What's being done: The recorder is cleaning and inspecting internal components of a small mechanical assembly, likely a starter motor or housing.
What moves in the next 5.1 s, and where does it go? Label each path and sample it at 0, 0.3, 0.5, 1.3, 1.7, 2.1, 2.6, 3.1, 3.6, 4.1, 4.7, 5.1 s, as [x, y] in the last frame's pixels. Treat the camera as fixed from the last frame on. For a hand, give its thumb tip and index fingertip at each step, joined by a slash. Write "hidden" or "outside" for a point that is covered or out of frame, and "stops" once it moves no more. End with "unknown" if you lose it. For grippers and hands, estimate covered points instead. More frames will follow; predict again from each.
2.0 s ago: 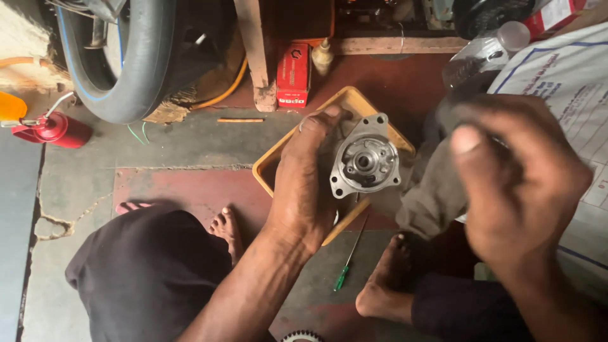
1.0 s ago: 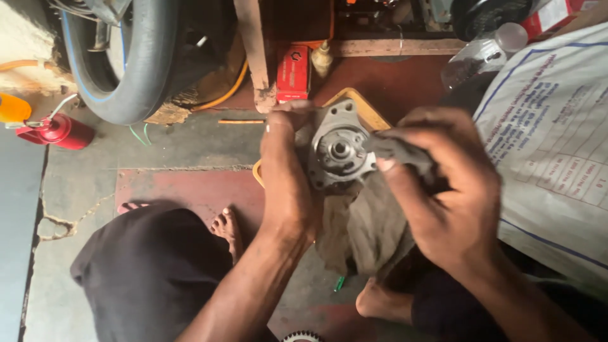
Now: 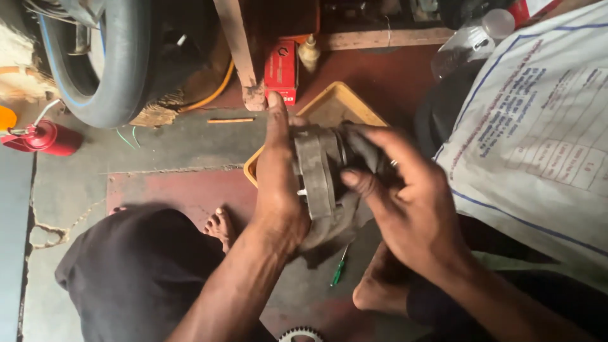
silver metal housing with shaft: [321, 171] [338, 166] [329, 160] [313, 148] [323, 149] [316, 144] [324, 142] [359, 118] [367, 132] [381, 134] [376, 136] [376, 131]
dirty grey rag: [340, 214] [383, 184] [393, 183] [358, 198] [348, 195] [369, 192] [351, 178] [403, 180] [387, 180] [385, 189] [380, 191] [389, 178]
left hand: [269, 104]/[309, 127] [313, 111]/[340, 117] [291, 115]/[313, 108] [267, 109]/[295, 96] [300, 126]/[305, 104] [289, 119]/[293, 96] [300, 113]/[309, 109] [341, 71]/[368, 69] [356, 83]/[371, 81] [371, 92]/[396, 90] [365, 77]/[378, 90] [368, 77]/[388, 77]
right hand: [348, 173]/[350, 138] [389, 146]/[379, 141] [439, 129]/[423, 113] [387, 159]/[374, 154] [355, 141]/[374, 162] [432, 99]/[400, 108] [352, 151]/[360, 138] [447, 103]/[423, 93] [403, 142]/[410, 121] [413, 153]/[405, 150] [408, 147]/[407, 133] [405, 135]/[411, 128]

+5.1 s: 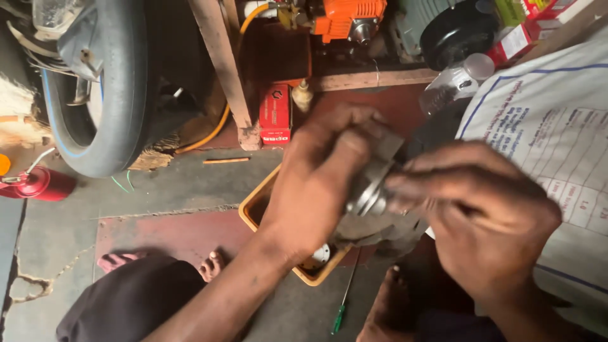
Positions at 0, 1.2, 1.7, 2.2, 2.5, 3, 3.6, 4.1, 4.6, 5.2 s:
dirty grey rag: [385, 228] hidden [461, 183] [460, 196] [420, 197] [378, 205] [400, 169] [373, 196] [399, 205] [364, 186]
flanged cylindrical metal cover: hidden hidden [330, 140] [376, 134] [377, 125] [375, 96] [371, 116] [361, 102] [350, 119] [348, 98]
left hand: [361, 133]/[381, 128] [314, 195]/[315, 172] [336, 156]/[338, 141] [342, 99]/[365, 97] [358, 91]/[365, 99] [337, 74]/[347, 68] [344, 77]/[359, 78] [314, 65]/[353, 80] [323, 63]/[349, 74] [314, 45]/[347, 68]

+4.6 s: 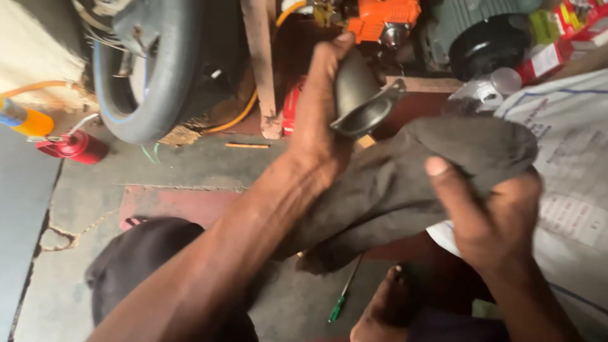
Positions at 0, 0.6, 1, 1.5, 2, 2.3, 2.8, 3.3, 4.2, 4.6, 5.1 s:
dirty grey rag: [399, 181] [368, 165] [392, 195] [375, 183] [362, 202] [373, 196] [392, 175] [385, 167] [366, 198] [371, 188] [384, 207]
flanged cylindrical metal cover: [361, 95] [361, 73] [350, 78] [365, 100] [377, 89] [376, 96] [386, 96] [372, 95] [376, 96] [385, 110] [409, 99]
left hand: [340, 35]/[365, 51] [333, 14]/[363, 44] [313, 19]/[344, 37] [331, 59]/[357, 73] [332, 52]/[364, 50] [371, 50]/[367, 56] [380, 47]/[389, 66] [358, 49]/[363, 56] [369, 53]/[343, 59] [375, 65]/[348, 69] [388, 45]/[394, 64]
right hand: [429, 167]/[420, 151] [359, 174]/[364, 160] [399, 175]/[407, 155] [385, 146]/[383, 118] [385, 146]/[381, 122] [395, 141]/[387, 119] [417, 128]/[412, 102] [405, 135]/[401, 104] [377, 145]/[368, 136] [398, 133]/[403, 119] [424, 124]/[421, 106]

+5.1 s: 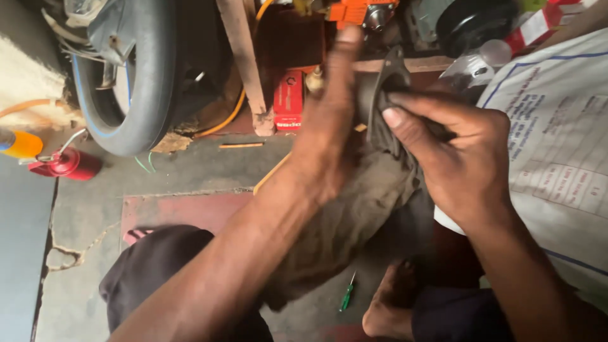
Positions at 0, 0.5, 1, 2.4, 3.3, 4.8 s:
dirty grey rag: [361, 204] [400, 119] [346, 216] [346, 179] [360, 197] [349, 141]
flanged cylindrical metal cover: [374, 95] [337, 97] [342, 111] [335, 98] [355, 96] [343, 108]
left hand: [345, 45]/[357, 62] [349, 64]/[338, 76] [338, 60]/[317, 74] [329, 75]/[338, 77] [344, 71]/[359, 77] [324, 81]/[333, 85]
right hand: [389, 118]/[386, 101] [375, 130]/[376, 115] [353, 151]/[353, 136] [349, 141]/[346, 132] [371, 132]/[367, 121] [358, 154]/[355, 141]

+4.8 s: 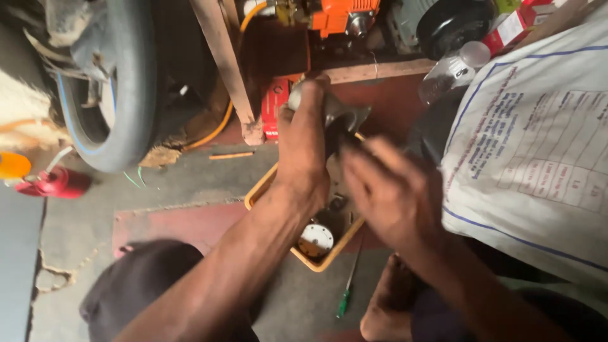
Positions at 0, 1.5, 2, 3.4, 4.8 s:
dirty grey rag: [340, 143] [345, 231] [339, 157] [340, 206] [398, 105]
flanged cylindrical metal cover: [334, 109] [325, 107] [344, 96] [347, 113] [325, 93]
left hand: [314, 82]/[324, 86] [297, 59]/[323, 70] [324, 61]/[333, 69] [320, 84]/[327, 91] [283, 55]/[317, 61]
right hand: [350, 155]/[346, 142] [349, 171]/[346, 159] [350, 147]/[350, 121] [347, 182]/[352, 146] [397, 138]/[378, 106]

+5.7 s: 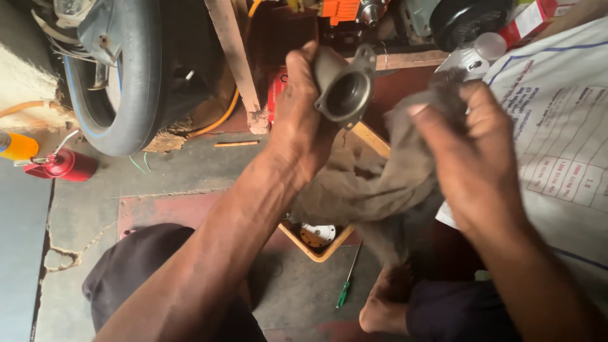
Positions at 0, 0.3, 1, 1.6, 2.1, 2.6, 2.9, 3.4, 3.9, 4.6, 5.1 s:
dirty grey rag: [389, 176] [349, 178] [347, 192] [330, 191] [338, 179] [333, 162] [340, 200] [348, 205] [337, 161] [356, 172] [340, 183]
flanged cylindrical metal cover: [342, 88] [346, 90] [357, 96] [342, 112] [343, 104] [332, 83] [347, 111] [343, 101] [332, 99] [348, 97] [334, 91]
left hand: [302, 44]/[341, 60] [312, 61]/[341, 64] [339, 66]/[343, 71] [329, 72]/[323, 78] [327, 57]/[339, 79] [297, 39]/[325, 55] [332, 69]/[333, 87] [317, 60]/[340, 81] [331, 61]/[338, 75] [329, 63]/[335, 73] [314, 56]/[329, 60]
right hand: [438, 98]/[439, 101] [352, 140]/[359, 117] [368, 118]/[379, 101] [332, 171]/[341, 133] [334, 173]/[343, 123] [353, 152]/[346, 107] [335, 174]/[343, 136] [332, 175]/[340, 122] [335, 170]/[342, 125] [359, 139]/[362, 121] [350, 144]/[347, 120]

